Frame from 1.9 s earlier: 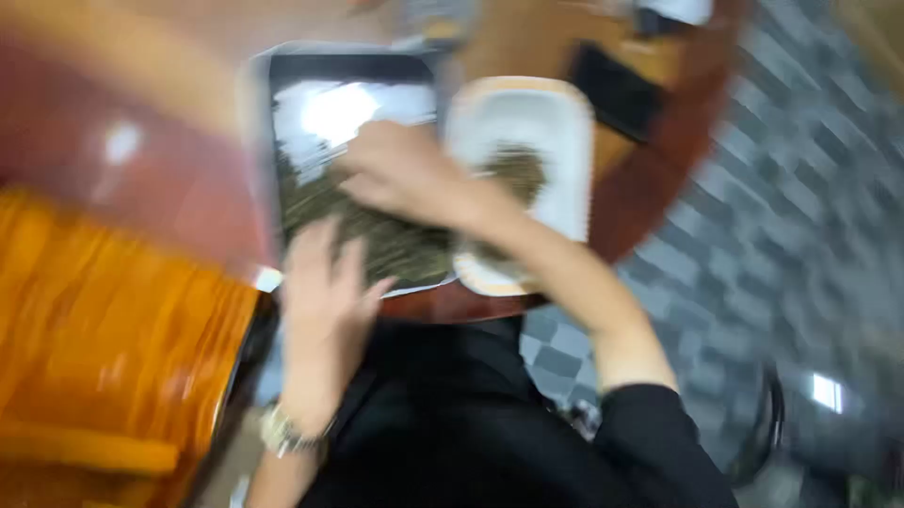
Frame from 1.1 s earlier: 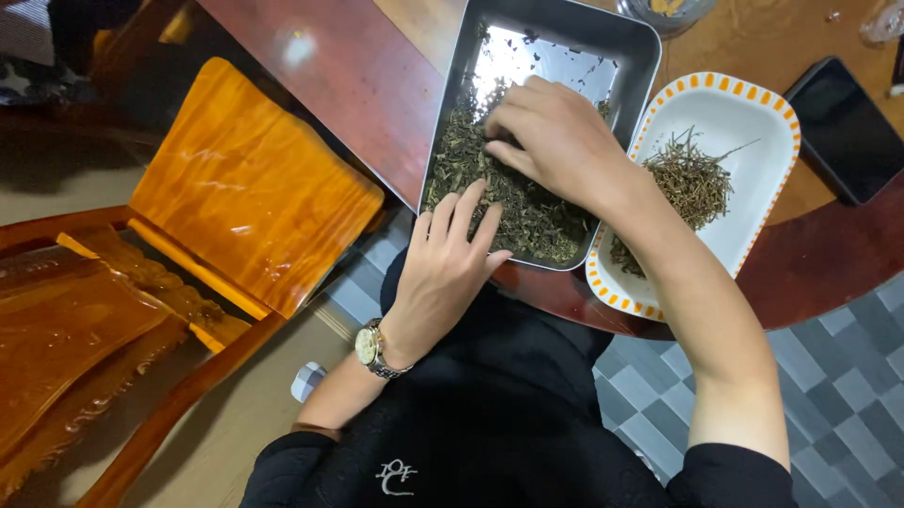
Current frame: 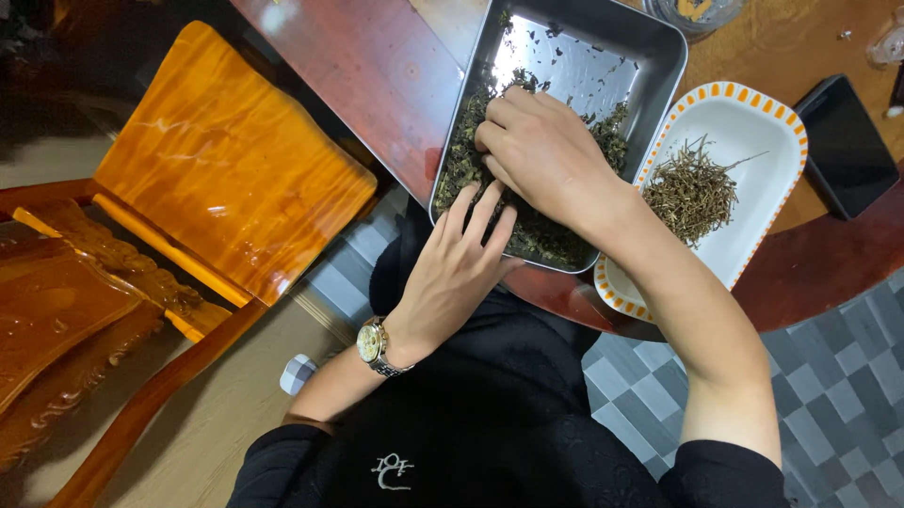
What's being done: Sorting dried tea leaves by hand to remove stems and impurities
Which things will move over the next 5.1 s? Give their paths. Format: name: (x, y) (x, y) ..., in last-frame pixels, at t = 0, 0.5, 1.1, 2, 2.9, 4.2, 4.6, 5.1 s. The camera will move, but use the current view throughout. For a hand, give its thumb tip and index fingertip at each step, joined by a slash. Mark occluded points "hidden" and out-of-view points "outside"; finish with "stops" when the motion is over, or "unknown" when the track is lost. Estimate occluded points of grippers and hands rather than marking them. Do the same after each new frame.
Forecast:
thin dried tea stem: hidden hidden hidden (531, 195) (550, 234) (558, 254) (566, 270) hidden
left hand: (524, 262)/(510, 207) (510, 261)/(497, 215) (509, 266)/(498, 218) (500, 230)/(494, 205) (557, 239)/(554, 233) (534, 258)/(532, 249) (565, 276)/(565, 272) (494, 170)/(493, 168)
right hand: (488, 155)/(497, 150) (476, 170)/(485, 156) (464, 171)/(477, 161) (529, 192)/(537, 188) (553, 229)/(556, 232) (567, 247)/(569, 251) (572, 267)/(572, 264) (583, 249)/(582, 243)

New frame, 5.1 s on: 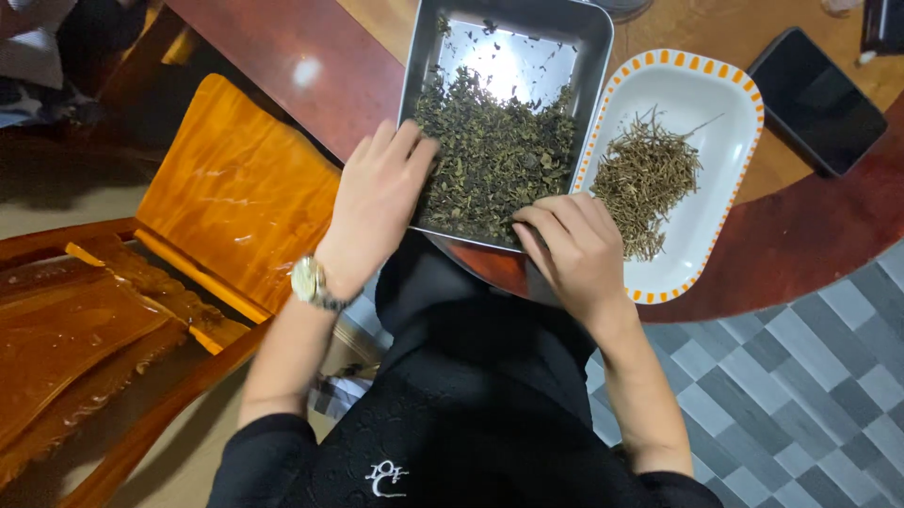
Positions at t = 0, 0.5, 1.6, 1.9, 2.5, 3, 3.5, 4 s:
dried tea sprig: hidden hidden hidden hidden hidden (468, 185) (465, 199) (474, 214)
left hand: (431, 158)/(429, 155) (433, 138)/(441, 136) (432, 130)/(433, 135) (428, 136)/(434, 144) (451, 184)/(451, 187) (466, 187)/(453, 191) (463, 201)/(456, 201) (472, 220)/(467, 217)
right hand: (517, 221)/(518, 216) (527, 221)/(530, 215) (508, 230)/(518, 226) (509, 230)/(518, 225) (504, 227)/(510, 220) (495, 215)/(499, 204) (468, 198)/(469, 196) (475, 215)/(480, 213)

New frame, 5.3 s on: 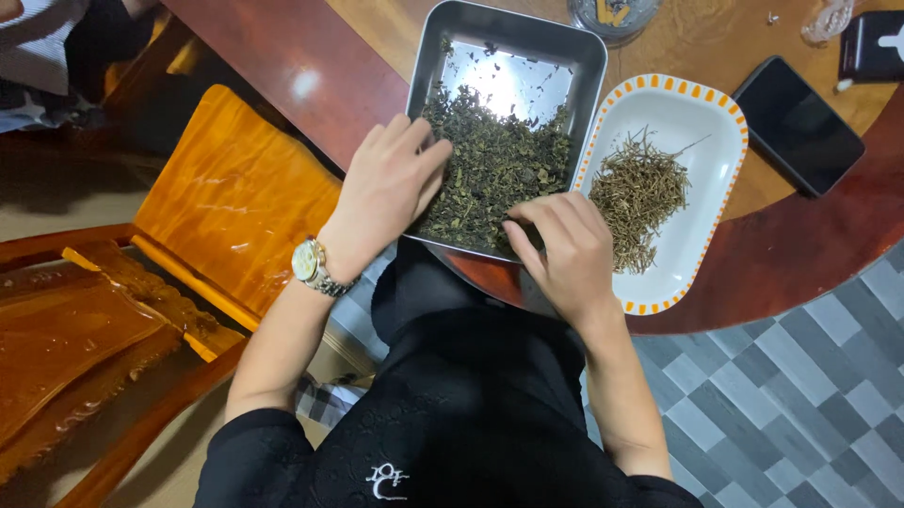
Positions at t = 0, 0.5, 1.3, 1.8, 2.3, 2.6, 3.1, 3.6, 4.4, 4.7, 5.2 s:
left hand: (443, 159)/(440, 163) (452, 200)/(451, 203) (416, 193)/(412, 214) (427, 200)/(428, 208) (427, 201)/(429, 205) (446, 206)/(440, 206) (458, 223)/(447, 216) (466, 230)/(445, 226) (464, 234)/(445, 229) (467, 231)/(446, 234) (468, 226)/(455, 229)
right hand: (505, 220)/(509, 213) (457, 198)/(458, 190) (475, 126)/(482, 123) (477, 133)/(487, 129) (473, 131)/(479, 129) (490, 169)/(490, 170) (488, 194)/(486, 198) (500, 205)/(496, 210) (513, 221)/(514, 221) (586, 218)/(584, 215) (632, 218)/(635, 217)

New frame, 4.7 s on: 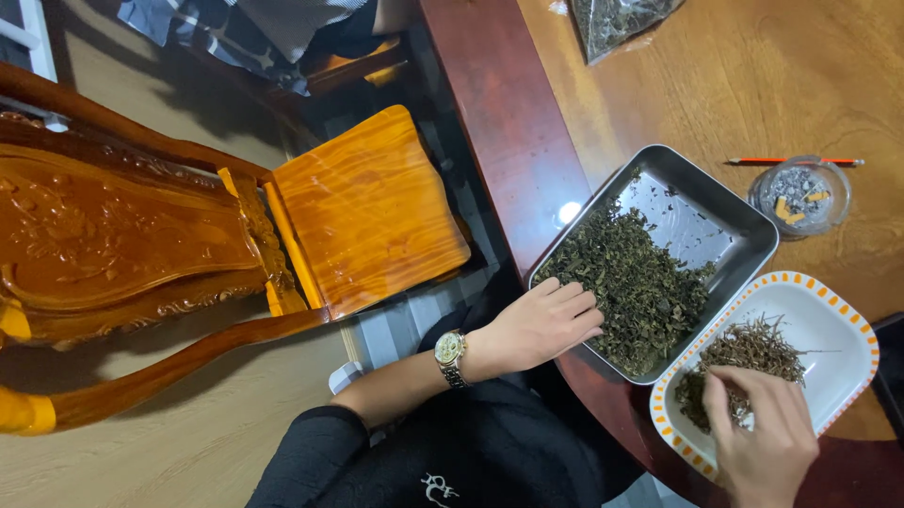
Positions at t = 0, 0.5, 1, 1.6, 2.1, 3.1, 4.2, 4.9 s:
left hand: (605, 330)/(583, 324) (608, 327)/(593, 324) (603, 326)/(590, 321) (606, 329)/(591, 323) (603, 330)/(590, 325) (593, 229)/(588, 233) (601, 290)/(592, 291) (585, 293)/(595, 291)
right hand: (716, 373)/(717, 370) (754, 394)/(758, 394) (680, 326)/(704, 304) (637, 284)/(653, 260) (639, 288)/(644, 279) (648, 363)/(661, 338) (620, 257)/(632, 256) (606, 251)/(614, 244)

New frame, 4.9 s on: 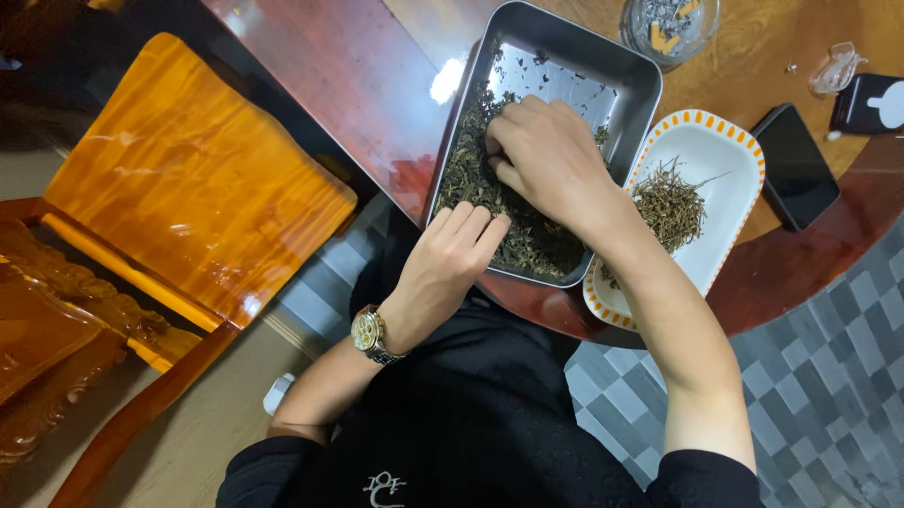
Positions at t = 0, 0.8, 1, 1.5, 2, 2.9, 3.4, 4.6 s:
dried tea sprig: hidden (522, 214) (529, 227) (606, 255) (697, 281) hidden hidden hidden
left hand: (492, 228)/(501, 221) (525, 217)/(523, 211) (528, 228)/(531, 224) (533, 224)/(526, 214) (488, 169)/(524, 137) (519, 243)/(514, 223) (507, 255)/(507, 228) (529, 270)/(504, 226)
right hand: (496, 162)/(502, 150) (524, 212)/(525, 210) (531, 225)/(532, 223) (614, 254)/(613, 254) (699, 277)/(707, 280) (523, 181)/(529, 148) (497, 165)/(502, 149) (480, 140)/(480, 137)

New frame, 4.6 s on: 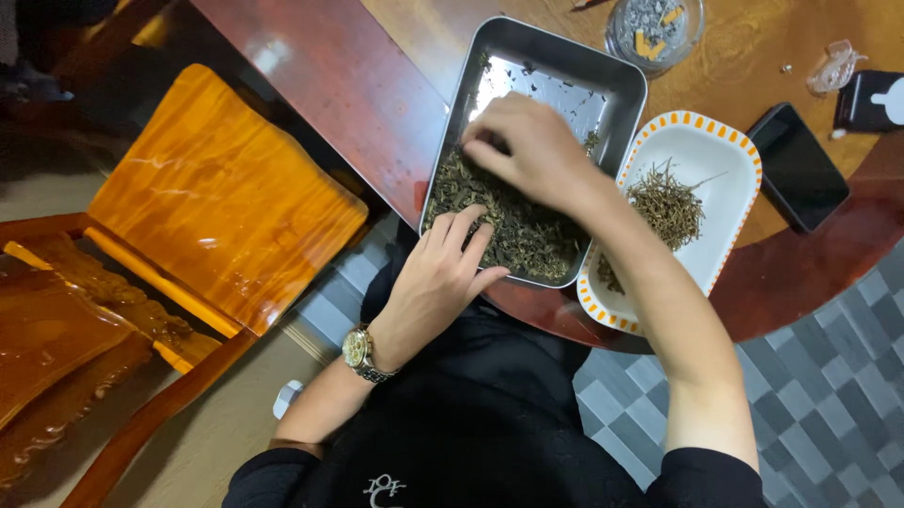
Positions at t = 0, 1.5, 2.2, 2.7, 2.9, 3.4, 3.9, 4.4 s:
dried tea sprig: hidden (459, 150) (525, 235) (665, 272) (665, 279) hidden hidden hidden
left hand: (514, 267)/(490, 225) (505, 269)/(488, 224) (517, 243)/(522, 237) (545, 209)/(539, 202) (563, 218)/(586, 169) (514, 189)/(538, 184) (525, 224)/(514, 204) (518, 212)/(523, 175)
right hand: (466, 145)/(466, 143) (465, 152)/(471, 156) (526, 233)/(531, 231) (670, 265)/(680, 274) (672, 271)/(680, 287) (649, 257)/(660, 252) (567, 217)/(581, 172) (549, 206)/(545, 178)

